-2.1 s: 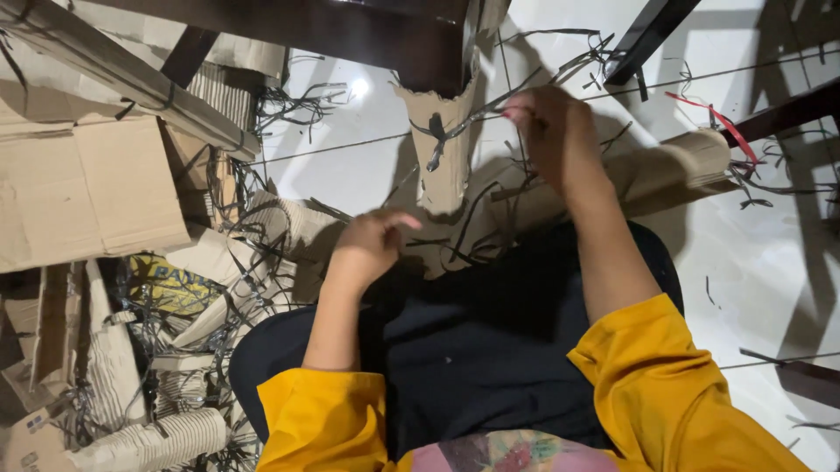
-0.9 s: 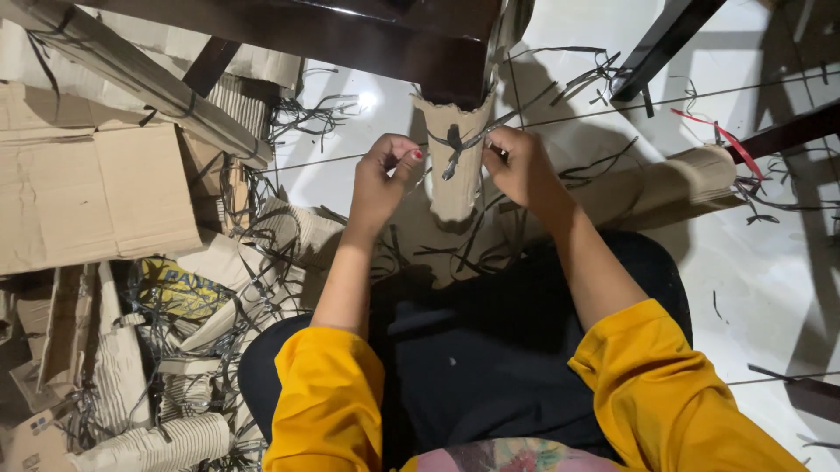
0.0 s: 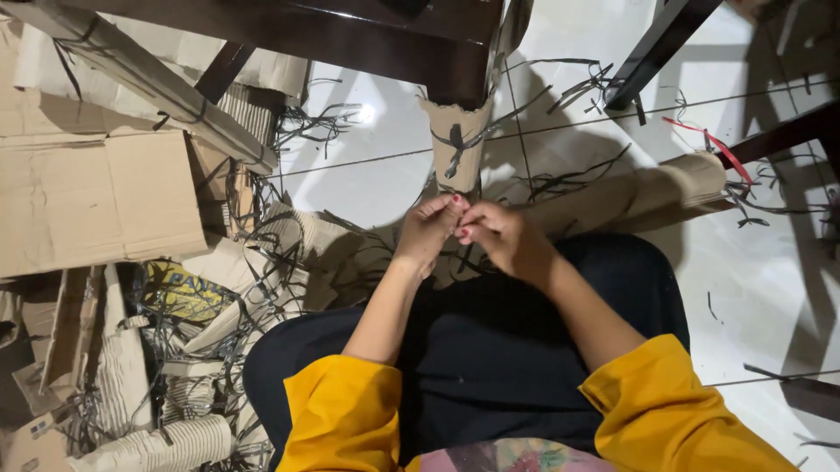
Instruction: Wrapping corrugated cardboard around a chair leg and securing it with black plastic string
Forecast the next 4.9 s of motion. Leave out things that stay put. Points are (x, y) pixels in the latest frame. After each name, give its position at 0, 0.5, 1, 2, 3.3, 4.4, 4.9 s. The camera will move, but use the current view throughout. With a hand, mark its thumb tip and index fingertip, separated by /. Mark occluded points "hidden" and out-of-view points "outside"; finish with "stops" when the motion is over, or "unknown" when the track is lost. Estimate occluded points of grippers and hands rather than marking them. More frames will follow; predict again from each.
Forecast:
left hand: (459, 195)/(468, 201) (459, 193)/(467, 201) (465, 192)/(467, 198) (454, 215)/(461, 213) (465, 225)/(466, 222) (449, 209)/(460, 223) (463, 201)/(474, 201)
right hand: (463, 229)/(459, 221) (524, 179)/(525, 178) (475, 199)/(468, 187) (469, 219)/(468, 222) (461, 215)/(460, 214) (483, 178)/(479, 181) (488, 195)/(486, 193)

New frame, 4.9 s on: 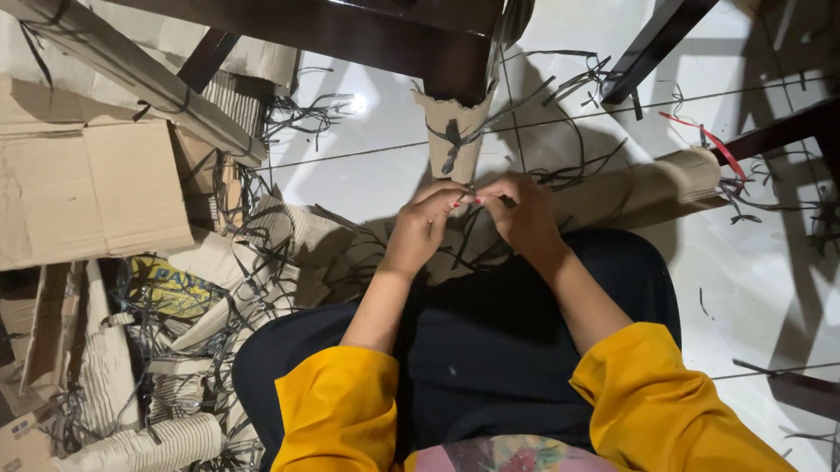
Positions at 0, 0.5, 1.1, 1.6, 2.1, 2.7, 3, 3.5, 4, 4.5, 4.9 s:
black plastic string: (469, 195) (465, 197) (463, 198) (457, 195) (452, 194) (452, 197) (454, 197) (448, 192) stops
black plastic string: hidden hidden hidden hidden hidden hidden hidden hidden (428, 267) (367, 253) (386, 201)
left hand: (455, 198)/(466, 198) (464, 201)/(472, 196) (463, 196)/(451, 183) (455, 204)/(432, 174) (449, 201)/(411, 172) (451, 203)/(420, 180) (443, 202)/(415, 183) (456, 296)/(436, 284) (433, 297)/(423, 293) (433, 328)/(436, 324) (380, 272)/(363, 275)
right hand: (481, 192)/(479, 190) (466, 214)/(458, 212) (475, 198)/(467, 190) (471, 199)/(461, 193) (472, 196)/(458, 194) (464, 199)/(460, 197) (472, 195)/(464, 193) (490, 226)/(502, 219) (445, 261)/(445, 267) (369, 245)/(361, 252) (401, 197)/(382, 189)

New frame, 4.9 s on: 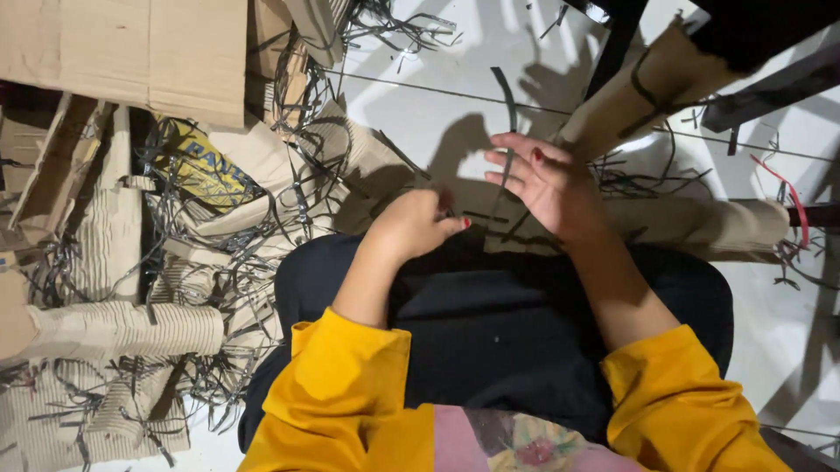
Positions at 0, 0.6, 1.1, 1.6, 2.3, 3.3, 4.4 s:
black plastic string: (508, 151) (499, 192) (553, 177) (456, 111) hidden hidden hidden
black plastic string: hidden hidden hidden hidden hidden (256, 230) (390, 149)
left hand: (472, 224)/(441, 221) (459, 161)/(464, 154) (459, 170)/(469, 174) (445, 166)/(452, 127) (436, 210)/(424, 202) (457, 275)/(454, 258) (495, 267)/(487, 263)
right hand: (535, 152)/(503, 136) (538, 230)/(537, 220) (647, 192)/(636, 194) (492, 247)/(503, 184) (411, 209)/(407, 197) (269, 235)/(271, 219) (433, 152)/(417, 159)

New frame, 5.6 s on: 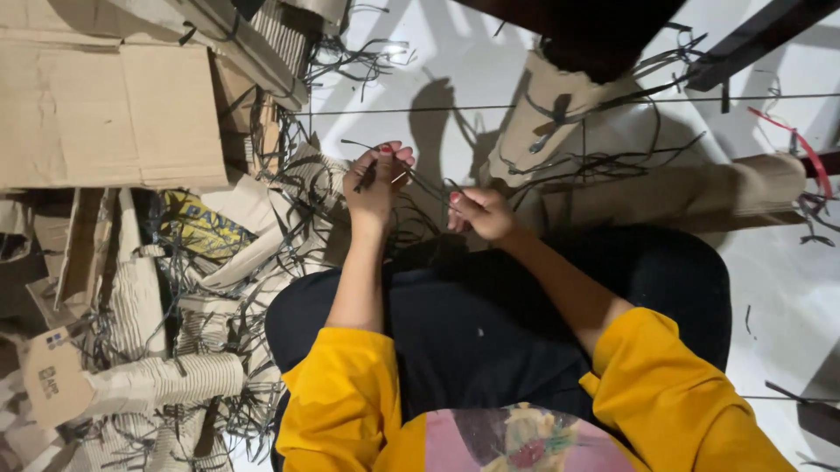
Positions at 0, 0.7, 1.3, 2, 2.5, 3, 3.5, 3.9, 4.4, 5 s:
black plastic string: (413, 174) (419, 159) (429, 159) (481, 213) (499, 203) (533, 183) (527, 167) (533, 164) (532, 172) (517, 189)
left hand: (385, 146)/(400, 147) (357, 150)/(371, 143) (387, 160)/(403, 158) (473, 208)/(479, 204) (474, 201)/(479, 196) (459, 203)/(468, 198) (459, 196)/(459, 178) (482, 172)/(460, 140) (480, 176)/(480, 157) (477, 180)/(474, 182)
right hand: (451, 195)/(452, 218) (471, 202)/(469, 216) (443, 236)/(461, 242) (497, 238)/(504, 203) (530, 205)/(531, 200) (646, 166)/(650, 163) (605, 135)/(603, 130) (551, 144)/(546, 140) (532, 152)/(528, 148) (527, 168)/(521, 165)

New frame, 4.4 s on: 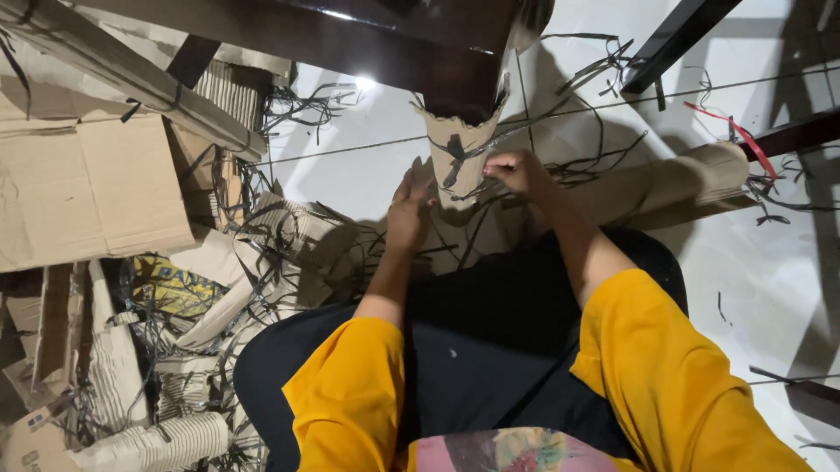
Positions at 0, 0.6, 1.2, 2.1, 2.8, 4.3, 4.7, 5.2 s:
black plastic string: (483, 187) (474, 205) (452, 223) (444, 229) (448, 220) (447, 228) (454, 217) (467, 212)
left hand: (434, 197)/(432, 180) (431, 203)/(430, 204) (439, 236)/(444, 230) (448, 236)/(450, 234) (457, 223)/(453, 218) (454, 233)/(452, 233) (426, 229)/(438, 230) (474, 228)/(476, 224)
right hand: (479, 169)/(476, 165) (481, 183)/(476, 181) (456, 218)/(465, 218) (442, 229)/(446, 237) (446, 232)/(450, 220) (451, 229)/(452, 231) (475, 205)/(475, 198) (480, 205)/(478, 205)

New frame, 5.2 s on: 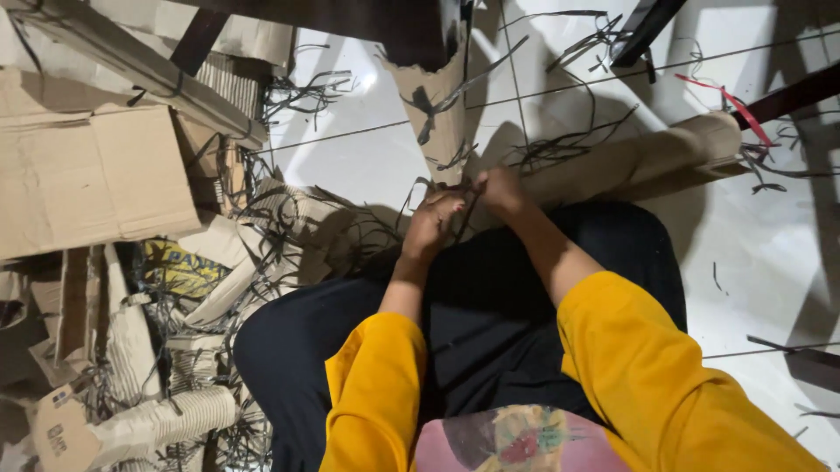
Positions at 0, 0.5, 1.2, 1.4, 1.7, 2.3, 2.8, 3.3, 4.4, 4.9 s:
black plastic string: (462, 191) (458, 198) (455, 196) (455, 194) (453, 194) (450, 194) stops
left hand: (466, 203)/(468, 200) (453, 196)/(466, 190) (447, 193)/(451, 190) (447, 193)/(449, 188) (439, 189)/(443, 187) (438, 191)/(439, 187) (444, 194)/(438, 185) (443, 200)/(418, 183) (431, 196)/(408, 188) (427, 191)/(416, 178)
right hand: (477, 188)/(476, 188) (471, 205)/(461, 204) (452, 192)/(462, 196) (452, 192)/(457, 187) (464, 188)/(456, 186) (463, 187)/(454, 189) (450, 188)/(464, 190) (453, 191)/(461, 189) (472, 183)/(464, 182) (476, 164)/(473, 153)

